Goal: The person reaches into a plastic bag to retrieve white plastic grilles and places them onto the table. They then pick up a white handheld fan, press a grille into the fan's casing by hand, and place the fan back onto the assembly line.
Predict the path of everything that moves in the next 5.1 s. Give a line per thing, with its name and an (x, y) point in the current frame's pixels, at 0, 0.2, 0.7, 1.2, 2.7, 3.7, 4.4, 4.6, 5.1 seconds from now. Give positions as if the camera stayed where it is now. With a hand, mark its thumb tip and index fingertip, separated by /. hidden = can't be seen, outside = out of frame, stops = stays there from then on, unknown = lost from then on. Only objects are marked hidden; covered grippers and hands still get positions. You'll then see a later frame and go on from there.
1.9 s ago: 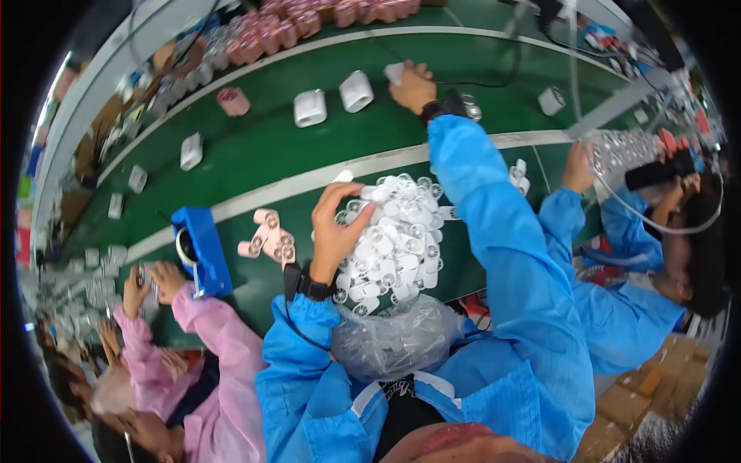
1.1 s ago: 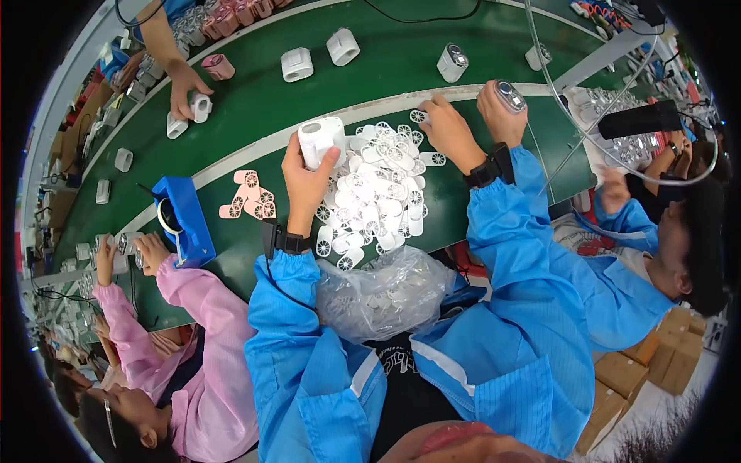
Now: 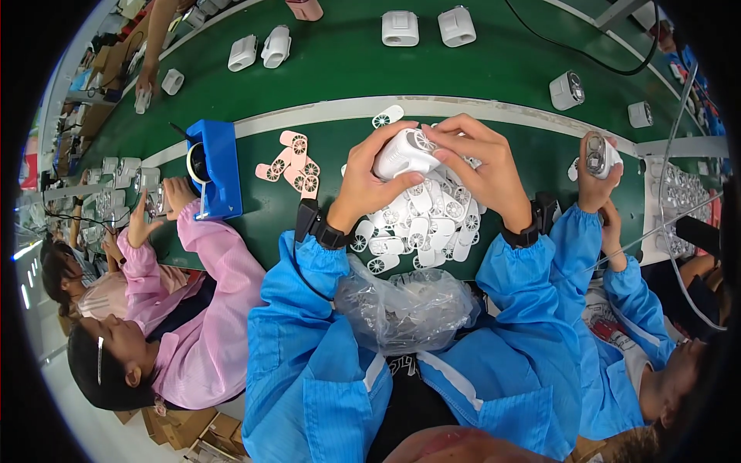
white handheld fan: (404, 155) (409, 153) (406, 152) (419, 149) (437, 136) (444, 51) stops
white handheld fan: (456, 25) (456, 25) (456, 25) (456, 25) (456, 25) (519, 60) (393, 142) (414, 155) (398, 147)
white plastic grille: hidden hidden hidden hidden hidden hidden (482, 180) (469, 136) (418, 134)
left hand: (425, 177)/(410, 122) (427, 178)/(413, 123) (427, 179)/(414, 125) (420, 186)/(404, 113) (436, 172)/(409, 99) (415, 66)/(394, 17) (395, 142)/(396, 119) (423, 173)/(411, 125) (415, 167)/(396, 120)
right hand: (439, 157)/(425, 131) (445, 157)/(432, 130) (439, 152)/(427, 133) (417, 191)/(427, 116) (450, 104)/(441, 92) (520, 65)/(525, 45) (475, 182)/(484, 174) (463, 141)/(461, 125) (432, 150)/(424, 130)

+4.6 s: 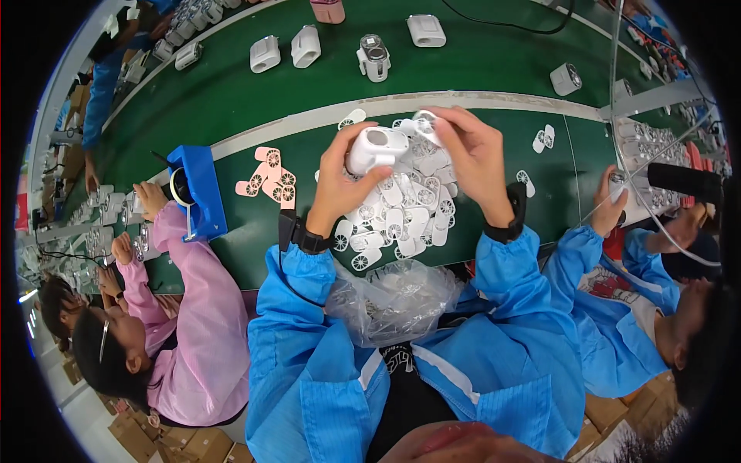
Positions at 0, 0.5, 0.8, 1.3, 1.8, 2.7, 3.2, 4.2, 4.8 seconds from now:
white handheld fan: (376, 150) (361, 146) (365, 150) (372, 162) (382, 148) (390, 166) (395, 161) (341, 70) (362, 63)
white handheld fan: (426, 30) (426, 30) (426, 30) (426, 30) (426, 30) (426, 30) (426, 30) (492, 31) (388, 106)
white plastic grille: (427, 127) (380, 132) (378, 135) (383, 147) hidden hidden hidden hidden hidden
left hand: (390, 169)/(373, 126) (382, 164)/(360, 123) (389, 169)/(369, 125) (392, 180)/(371, 135) (381, 183)/(359, 119) (398, 208)/(374, 138) (401, 200)/(375, 127) (352, 86)/(330, 49) (391, 145)/(379, 81)
right hand: (422, 133)/(419, 119) (395, 145)/(384, 128) (394, 146)/(382, 127) (396, 160)/(382, 142) (386, 190)/(386, 114) (383, 190)/(398, 135) (393, 177)/(405, 137) (488, 32)/(507, 26) (387, 118)/(387, 90)

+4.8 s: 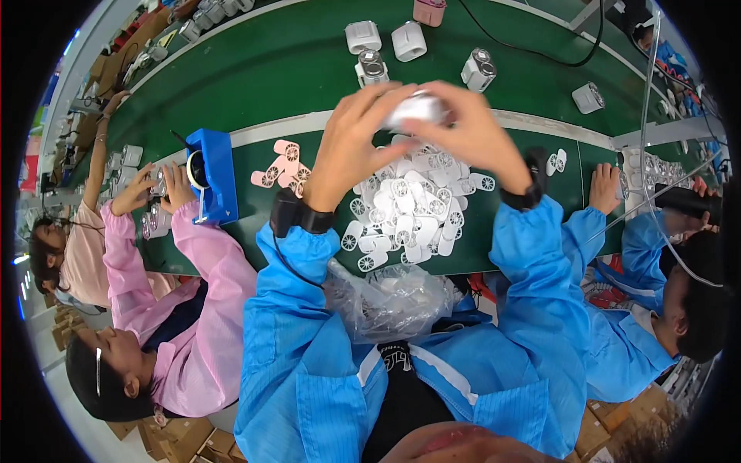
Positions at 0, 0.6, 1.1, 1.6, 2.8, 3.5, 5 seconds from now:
white handheld fan: (417, 111) (322, 133) (377, 136) (377, 136) (419, 138) (415, 147) (412, 86)
white handheld fan: (408, 41) (408, 41) (408, 41) (408, 41) (408, 41) (408, 41) (484, 35)
left hand: (410, 147)/(406, 86) (330, 128)/(324, 109) (382, 144)/(369, 109) (390, 162)/(374, 115) (401, 169)/(384, 110) (406, 185)/(385, 117) (424, 71)/(385, 16)
right hand: (409, 122)/(411, 95) (384, 132)/(384, 119) (398, 129)/(387, 113) (404, 139)/(391, 118) (396, 157)/(419, 108) (397, 176)/(424, 122) (474, 41)/(479, 21)

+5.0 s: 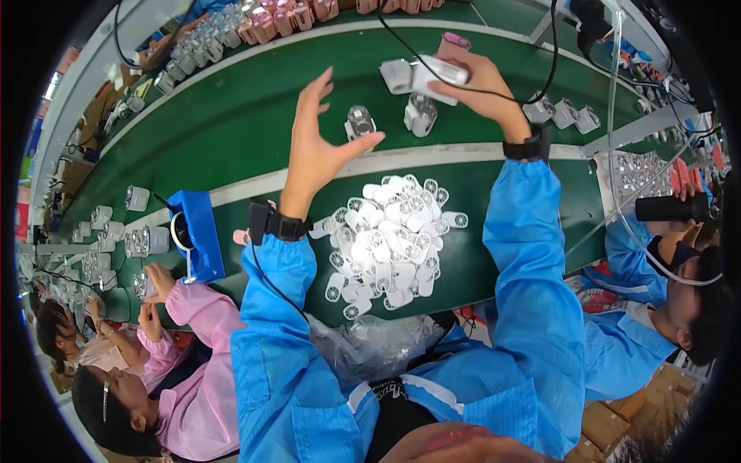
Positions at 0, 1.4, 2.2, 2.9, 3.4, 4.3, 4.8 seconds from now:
white handheld fan: (440, 78) hidden (236, 203) (262, 205) (279, 193) (322, 223) (324, 218)
white handheld fan: (396, 75) (396, 75) (289, 213) (300, 203) stops
pink handheld fan: (454, 46) (451, 66) (445, 107) stops
white plastic grille: hidden hidden hidden hidden (364, 244) (352, 197) (334, 185)
right hand: (431, 85)/(435, 60) (453, 63)/(476, 58) (313, 217)/(287, 184) (368, 265)/(381, 253) (364, 257)/(374, 243) (368, 206)/(354, 189) (349, 235)/(339, 185)

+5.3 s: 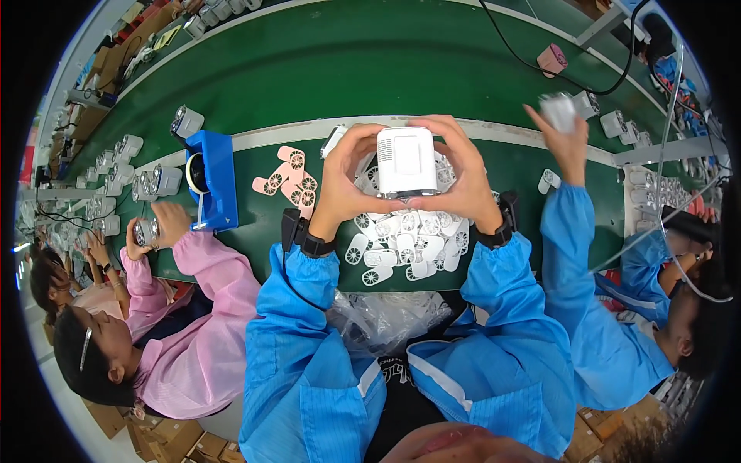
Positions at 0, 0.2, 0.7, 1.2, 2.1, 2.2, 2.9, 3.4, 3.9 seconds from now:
white handheld fan: (406, 161) (419, 177) (422, 175) (416, 166) (440, 69) (447, 66) (469, 71) stops
white handheld fan: (333, 141) (333, 141) (333, 141) (333, 141) (333, 141) (333, 141) (373, 132) (380, 156) (369, 179)
white plastic grille: hidden hidden hidden hidden hidden hidden (445, 186) (412, 138) (421, 150)
left hand: (403, 202)/(386, 128) (411, 217)/(397, 141) (417, 219)/(403, 139) (411, 209)/(392, 135) (341, 143)/(334, 121) (350, 152)/(343, 128) (391, 151)/(377, 117) (378, 137)/(387, 129) (376, 186)/(364, 146)
right hand: (405, 200)/(414, 122) (403, 203)/(428, 133) (418, 195)/(449, 143) (408, 191)/(430, 128) (419, 72)/(452, 60) (428, 65)/(465, 57) (436, 193)/(443, 180) (415, 143)/(412, 123) (425, 155)/(420, 134)

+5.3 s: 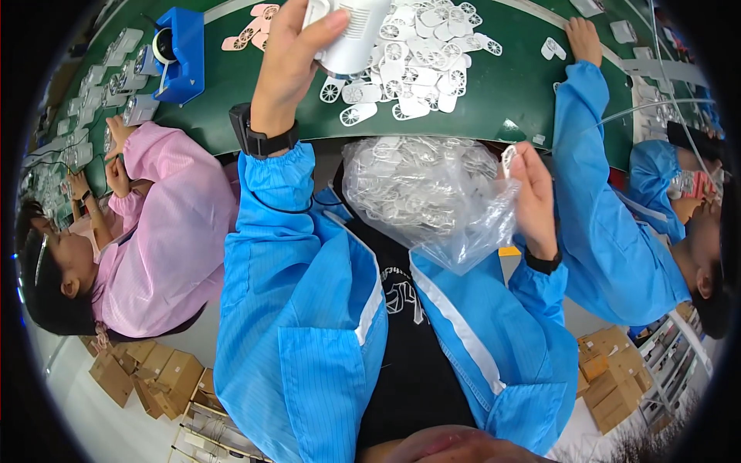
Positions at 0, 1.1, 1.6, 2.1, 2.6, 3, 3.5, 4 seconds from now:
white handheld fan: (350, 31) outside outside outside outside outside outside outside
white plastic grille: (508, 160) outside outside outside outside outside outside outside
clear plastic bag of grilles: (428, 197) (430, 169) stops
left hand: (335, 17)/outside outside outside outside outside outside outside outside
right hand: (513, 159)/(505, 167) outside outside outside outside outside outside outside

